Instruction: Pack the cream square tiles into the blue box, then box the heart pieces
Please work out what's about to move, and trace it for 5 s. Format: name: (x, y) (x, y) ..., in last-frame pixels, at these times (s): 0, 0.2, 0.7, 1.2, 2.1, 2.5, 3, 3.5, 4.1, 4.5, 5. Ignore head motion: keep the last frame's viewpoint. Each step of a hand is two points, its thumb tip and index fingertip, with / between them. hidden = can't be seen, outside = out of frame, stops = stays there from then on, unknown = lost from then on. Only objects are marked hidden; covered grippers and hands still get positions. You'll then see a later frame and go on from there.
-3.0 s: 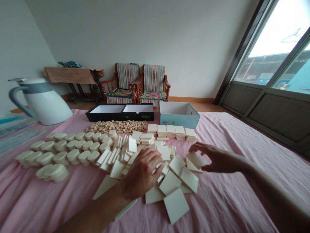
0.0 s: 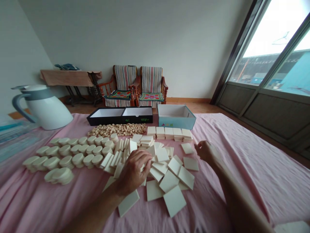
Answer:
small cream square tile: (191, 164) (191, 164) (191, 164) (191, 147) (190, 146) hidden hidden hidden hidden hidden hidden
small cream square tile: (162, 154) (162, 154) (162, 154) (162, 154) (167, 151) (192, 144) (189, 146) (189, 146) hidden hidden hidden
small cream square tile: hidden hidden hidden hidden hidden hidden hidden (154, 154) (190, 142) (190, 144) (188, 144)
right hand: (193, 145)/(195, 149) (187, 149)/(191, 146) (188, 152)/(189, 150) (190, 152)/(192, 148) (170, 158)/(165, 145) (194, 149)/(189, 139) (161, 158)/(156, 144) (157, 159)/(154, 147) (193, 145)/(191, 138) (190, 140)/(196, 135) (185, 146)/(192, 132)

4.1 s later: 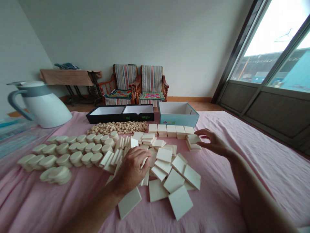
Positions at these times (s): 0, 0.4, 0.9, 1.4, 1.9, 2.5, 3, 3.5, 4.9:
small cream square tile: (164, 155) (164, 155) (164, 155) (164, 155) (188, 138) (194, 140) hidden hidden hidden
small cream square tile: hidden hidden hidden hidden (165, 151) (165, 151) (176, 147) (193, 139) (193, 138)
right hand: (198, 142)/(194, 135) (193, 137)/(199, 132) (188, 143)/(196, 129) (175, 151)/(172, 142) (184, 142)/(187, 133) (174, 152)/(171, 144) (177, 151)/(177, 144) (190, 137)/(196, 133) (192, 138)/(198, 129)

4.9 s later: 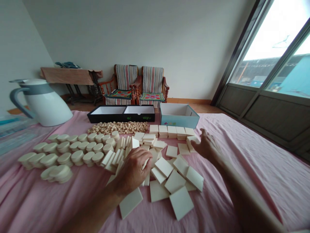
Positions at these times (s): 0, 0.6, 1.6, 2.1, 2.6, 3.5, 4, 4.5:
small cream square tile: (171, 151) (171, 151) (171, 151) (171, 151) (171, 151) (184, 144) (183, 143) hidden
right hand: (192, 139)/(199, 131) (190, 146)/(196, 133) (189, 141)/(200, 132) (189, 143)/(192, 131) (184, 153)/(179, 145) (186, 150)/(180, 140) (187, 164)/(179, 155) (181, 160)/(178, 156)

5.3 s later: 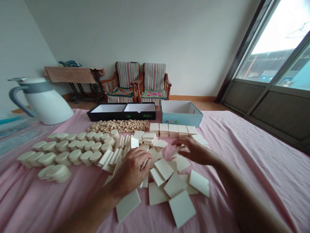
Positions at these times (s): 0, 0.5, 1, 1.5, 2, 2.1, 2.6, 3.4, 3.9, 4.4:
small cream square tile: (176, 153) (180, 156) (185, 142) (185, 144) (185, 146) (184, 146) (186, 146) hidden hidden hidden
small cream square tile: (164, 169) (164, 169) (164, 169) (164, 169) (164, 169) (164, 169) (164, 169) (167, 158) (187, 142) (187, 144)
left hand: (149, 160)/(153, 162) (149, 159)/(153, 162) (149, 160)/(153, 162) (149, 160)/(153, 163) (150, 160)/(154, 162) (150, 160)/(154, 162) (149, 160)/(153, 161) (146, 155)/(150, 155) stops
right hand: (182, 152)/(173, 148) (180, 155)/(173, 147) (187, 147)/(181, 135) (183, 149)/(182, 141) (185, 152)/(180, 141) (185, 152)/(179, 141) (187, 152)/(180, 144) (173, 166)/(166, 150) (185, 147)/(179, 139) (164, 185)/(154, 174)

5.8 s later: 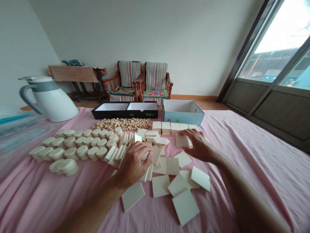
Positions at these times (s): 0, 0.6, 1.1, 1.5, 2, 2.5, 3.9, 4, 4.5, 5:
small cream square tile: (182, 140) (189, 139) (189, 139) (189, 139) (189, 139) (189, 139) (189, 139) (189, 139) hidden hidden
large cream square tile: (186, 206) (186, 206) (176, 186) hidden hidden hidden hidden hidden hidden hidden
large cream square tile: (201, 178) (201, 178) (201, 178) (201, 178) (194, 183) (193, 171) (201, 138) stops
cream square tile: (179, 186) (179, 186) (179, 186) (179, 186) (189, 187) (188, 173) (180, 159) (180, 160) (192, 135) (187, 138)
large cream square tile: (161, 186) (161, 186) (161, 186) (167, 183) (169, 185) (172, 179) (163, 178) stops
left hand: (150, 153)/(154, 154) (151, 153)/(154, 154) (153, 154)/(156, 156) (167, 184)/(173, 171) (173, 196)/(174, 179) (178, 185)/(178, 164) (154, 155)/(157, 155) stops
right hand: (185, 148)/(179, 138) (188, 202)/(170, 174) (180, 183)/(168, 171) (194, 169)/(189, 160) (191, 191)/(185, 175) (187, 174)/(186, 166) (180, 166)/(174, 154) (183, 169)/(173, 155) (190, 142)/(186, 133) (187, 142)/(180, 141)

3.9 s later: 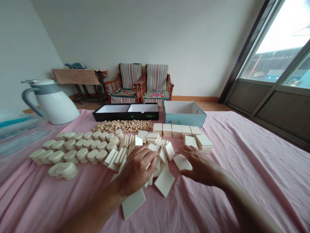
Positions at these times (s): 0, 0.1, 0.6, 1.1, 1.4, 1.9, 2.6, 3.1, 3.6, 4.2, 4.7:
cream square tile: (182, 162) (182, 164) (194, 138) (189, 140) (189, 144) (192, 141) stops
small cream square tile: (169, 151) (169, 151) (169, 151) (169, 151) (169, 151) (168, 152) (172, 148) (176, 146) (176, 150) hidden hidden
small cream square tile: hidden hidden hidden hidden hidden hidden hidden (161, 143) (160, 142) (152, 142) (174, 139)
left hand: (155, 158)/(159, 158) (155, 158)/(159, 158) (156, 158)/(159, 159) (156, 157)/(158, 159) (156, 158)/(158, 159) (157, 159)/(160, 158) (160, 161)/(163, 160) (158, 160)/(162, 159) (157, 159)/(160, 159) (150, 154)/(155, 152) (151, 155)/(155, 154)
right hand: (182, 170)/(176, 157) (186, 173)/(174, 158) (193, 144)/(188, 135) (189, 144)/(182, 143) (186, 145)/(184, 145) (175, 159)/(162, 144) (177, 153)/(170, 148) (178, 148)/(173, 141) (162, 147)/(163, 142) (159, 145)/(161, 143) (174, 139)/(181, 139)

